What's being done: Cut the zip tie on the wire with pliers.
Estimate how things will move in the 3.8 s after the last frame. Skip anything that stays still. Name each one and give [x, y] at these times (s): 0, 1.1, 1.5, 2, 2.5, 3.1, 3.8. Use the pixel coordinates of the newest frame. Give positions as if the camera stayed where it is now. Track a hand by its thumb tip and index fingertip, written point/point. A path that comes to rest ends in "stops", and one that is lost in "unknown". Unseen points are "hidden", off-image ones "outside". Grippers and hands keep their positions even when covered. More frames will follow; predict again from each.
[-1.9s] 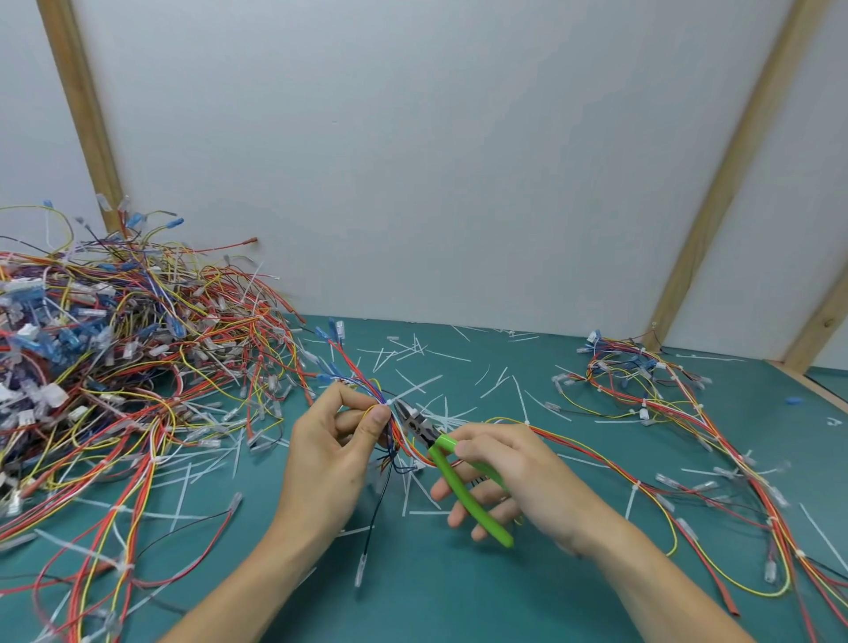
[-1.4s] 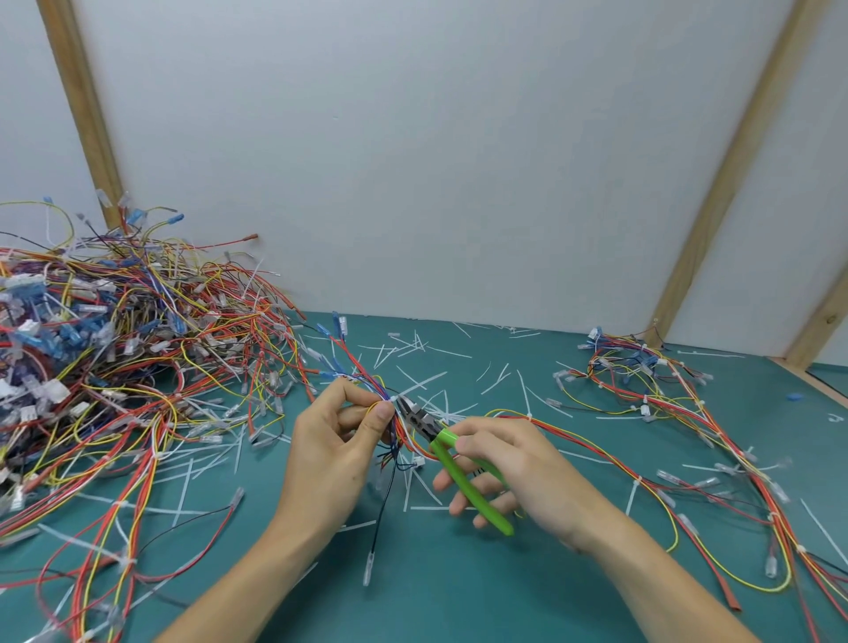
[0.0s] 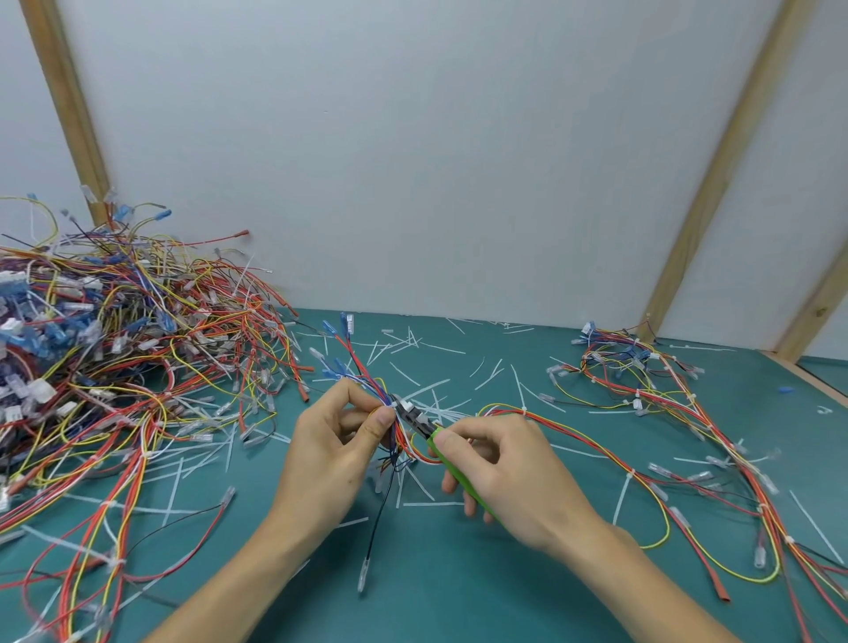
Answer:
green-handled cutting pliers: [440, 443] [429, 429] [427, 429] [428, 430] [427, 432] [441, 419] [487, 391]
multicolored wire harness: [413, 452] [416, 454] [413, 452] [413, 453] [414, 453] [414, 437] [420, 415]
left hand: [393, 407]/[381, 422] [393, 411]/[382, 424] [392, 413]/[385, 423] [394, 415]/[383, 425] [394, 414]/[383, 425] [379, 401]/[374, 415] [358, 387]/[341, 414]
right hand: [439, 432]/[436, 466] [433, 426]/[434, 461] [433, 427]/[435, 458] [433, 425]/[437, 456] [435, 424]/[445, 466] [446, 410]/[447, 449] [451, 425]/[471, 405]

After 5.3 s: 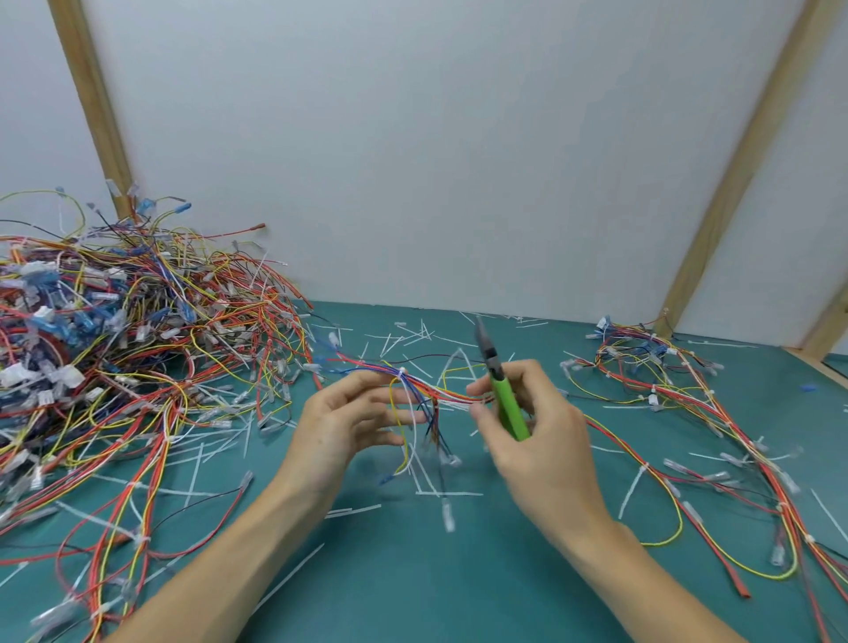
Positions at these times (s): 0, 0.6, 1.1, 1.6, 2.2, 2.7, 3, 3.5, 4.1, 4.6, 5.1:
green-handled cutting pliers: [502, 387] [480, 395] [515, 378] [479, 385] [466, 430] [472, 432] [473, 435] [470, 435] [466, 430] [499, 374] [498, 379]
multicolored wire harness: [450, 396] [431, 431] [440, 409] [432, 399] [416, 408] [428, 416] [429, 420] [430, 422] [432, 420] [454, 435] [466, 485]
left hand: [384, 408]/[396, 387] [396, 386]/[404, 396] [460, 439]/[470, 441] [414, 391]/[415, 407] [402, 392]/[392, 412] [415, 406]/[412, 422] [417, 409]/[413, 424] [419, 408]/[410, 427] [419, 408]/[411, 427] [443, 421]/[439, 432] [463, 465]/[454, 471]
right hand: [474, 404]/[483, 392] [443, 432]/[458, 419] [459, 404]/[479, 401] [446, 390]/[441, 401] [468, 415]/[468, 437] [468, 414]/[471, 438] [468, 422]/[475, 440] [468, 427]/[482, 456] [473, 428]/[477, 447] [467, 401]/[464, 396] [461, 408]/[480, 397]

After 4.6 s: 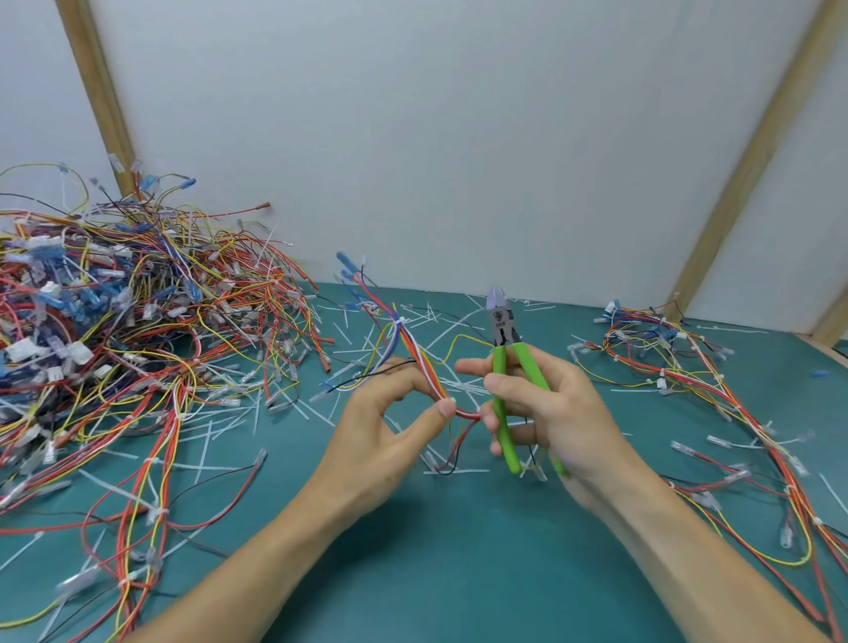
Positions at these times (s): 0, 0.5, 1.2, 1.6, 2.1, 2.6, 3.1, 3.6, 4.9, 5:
green-handled cutting pliers: [510, 354] [509, 359] [490, 379] [497, 377] [530, 349] [481, 396] [498, 374] [468, 395] [450, 397] [450, 397]
multicolored wire harness: [464, 414] [475, 463] [464, 469] [457, 481] [463, 474] [453, 465] [457, 466] [435, 438] [440, 456] [440, 456]
left hand: [453, 399]/[449, 411] [473, 443]/[464, 449] [437, 405]/[455, 392] [442, 417]/[437, 409] [445, 402]/[447, 398] [425, 388]/[435, 380] [438, 411]/[442, 383] [408, 374]/[402, 367] [424, 391]/[418, 382] [424, 392]/[419, 383]
right hand: [477, 381]/[474, 375] [471, 387]/[490, 376] [461, 394]/[474, 387] [476, 386]/[496, 372] [500, 370]/[510, 356] [443, 413]/[466, 391] [472, 383]/[477, 383] [456, 406]/[467, 402] [466, 399]/[465, 413] [466, 400]/[466, 420]

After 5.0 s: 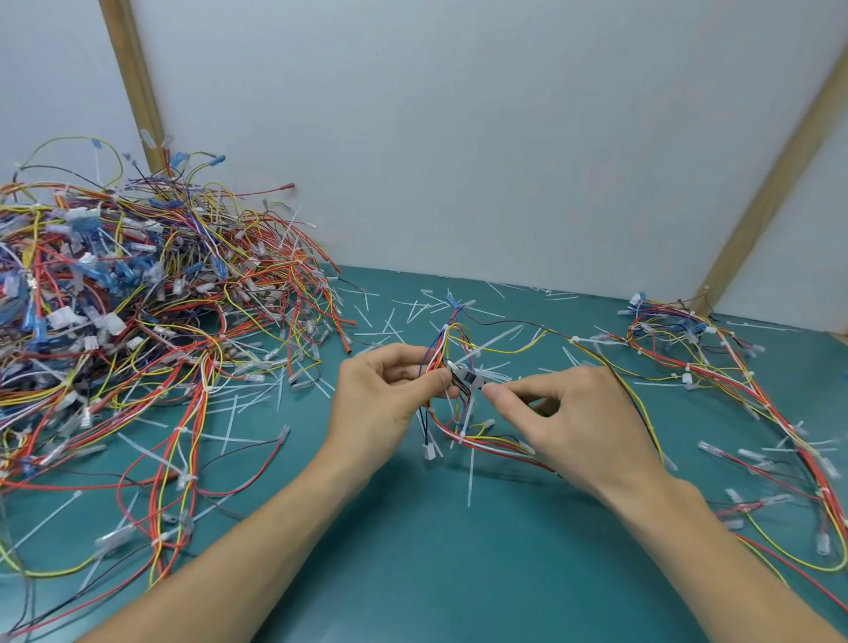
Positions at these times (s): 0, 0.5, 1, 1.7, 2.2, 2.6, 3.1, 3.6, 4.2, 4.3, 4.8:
green-handled cutting pliers: [474, 381] [473, 382] [471, 384] [537, 353] [506, 383] [493, 407] [518, 384] [524, 374] [576, 338] [551, 345] [488, 382]
multicolored wire harness: [461, 439] [462, 442] [460, 444] [465, 437] [453, 427] [455, 417] [463, 388] [472, 373] [462, 379] [461, 377] [454, 387]
left hand: [447, 375]/[442, 366] [447, 378]/[442, 368] [448, 379]/[443, 370] [442, 367]/[438, 360] [432, 372]/[425, 350] [437, 362]/[407, 344] [409, 339]/[367, 322] [466, 370]/[473, 381] [427, 357]/[428, 365] [416, 353]/[418, 361] [414, 337]/[415, 358]
right hand: [491, 384]/[489, 404] [488, 386]/[484, 397] [491, 387]/[497, 414] [544, 327]/[516, 368] [466, 421]/[482, 411] [463, 433]/[479, 419] [479, 389]/[491, 390] [480, 377]/[495, 383] [586, 344]/[529, 347] [561, 351]/[511, 357] [499, 370]/[486, 389]

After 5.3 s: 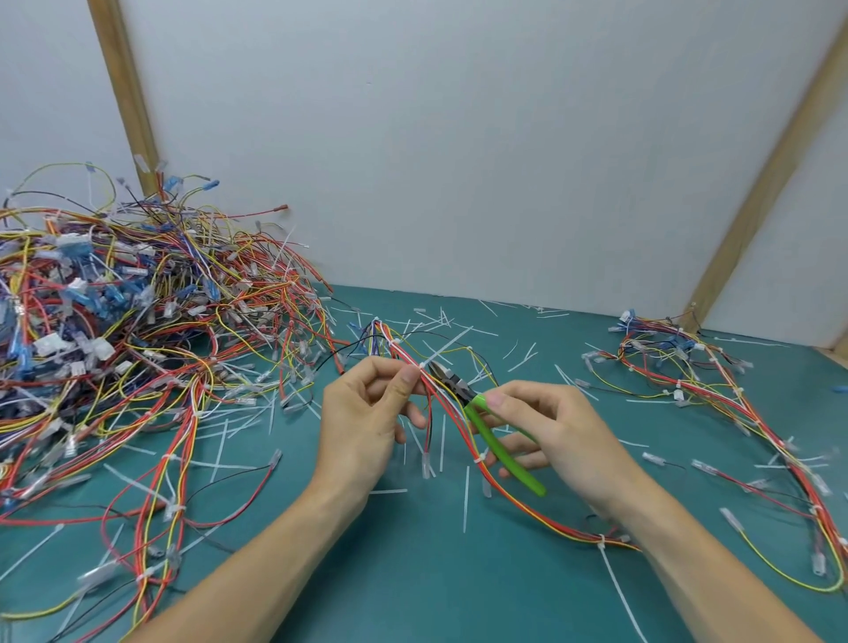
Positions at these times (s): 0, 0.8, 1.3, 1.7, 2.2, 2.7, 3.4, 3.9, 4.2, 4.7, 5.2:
green-handled cutting pliers: [477, 410] [497, 416] [503, 417] [493, 419] [489, 422] [490, 428] [489, 429] [489, 428] [488, 427] stops
multicolored wire harness: [450, 410] [472, 420] [475, 426] [475, 431] [474, 435] [473, 440] [472, 442] [472, 441] [472, 440] [471, 437] [468, 433]
left hand: [417, 367]/[416, 380] [431, 382]/[429, 398] [434, 390]/[431, 406] [438, 392]/[433, 408] [440, 394]/[433, 409] [440, 393]/[430, 411] [438, 396]/[428, 413] [438, 395]/[428, 413] [439, 394]/[430, 411] [437, 389]/[433, 407] [433, 388]/[431, 403]
right hand: [489, 397]/[476, 414] [496, 398]/[494, 416] [500, 400]/[499, 415] [497, 404]/[492, 422] [491, 404]/[489, 449] [490, 404]/[504, 465] [489, 407]/[498, 464] [488, 406]/[499, 464] [488, 406]/[499, 462] [483, 406]/[495, 454] [487, 412]/[484, 445]

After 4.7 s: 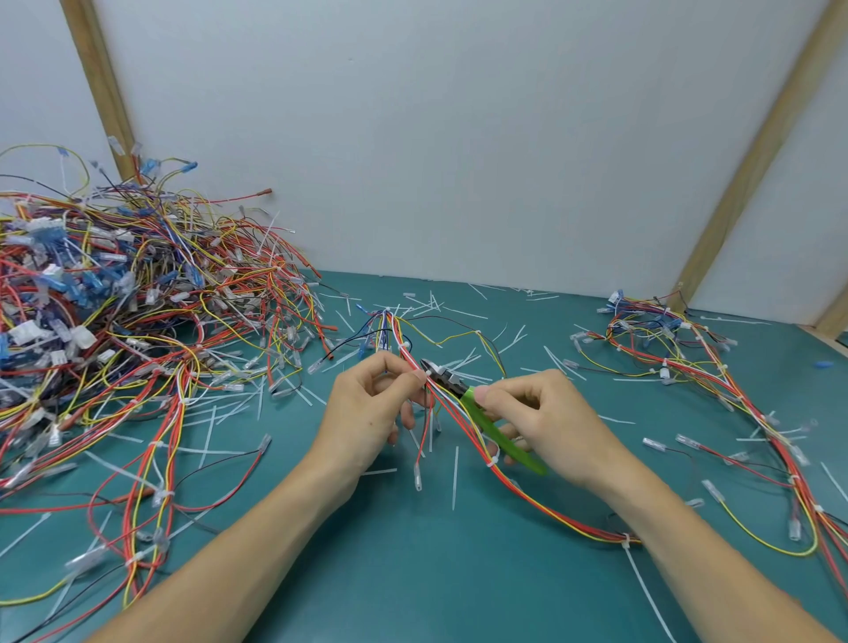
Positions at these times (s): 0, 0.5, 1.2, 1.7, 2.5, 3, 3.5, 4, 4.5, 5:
green-handled cutting pliers: [472, 403] [472, 403] [497, 374] [487, 379] [475, 387] [480, 376] [477, 393] stops
multicolored wire harness: [458, 416] [456, 413] [453, 406] [431, 396] [435, 398] [439, 382] [426, 396] [426, 396] [431, 396] [433, 397]
left hand: [425, 371]/[420, 388] [420, 369]/[418, 384] [418, 362]/[411, 380] [371, 341]/[369, 351] [389, 352]/[387, 349] [452, 390]/[445, 404] [410, 370]/[397, 371] [409, 367]/[399, 374] [414, 371]/[405, 382] [420, 372]/[409, 384]
right hand: [470, 386]/[482, 432] [474, 392]/[472, 425] [495, 361]/[488, 387] [465, 428]/[475, 400] [453, 435]/[462, 403] [447, 404]/[468, 383] [478, 385]/[466, 406] stops

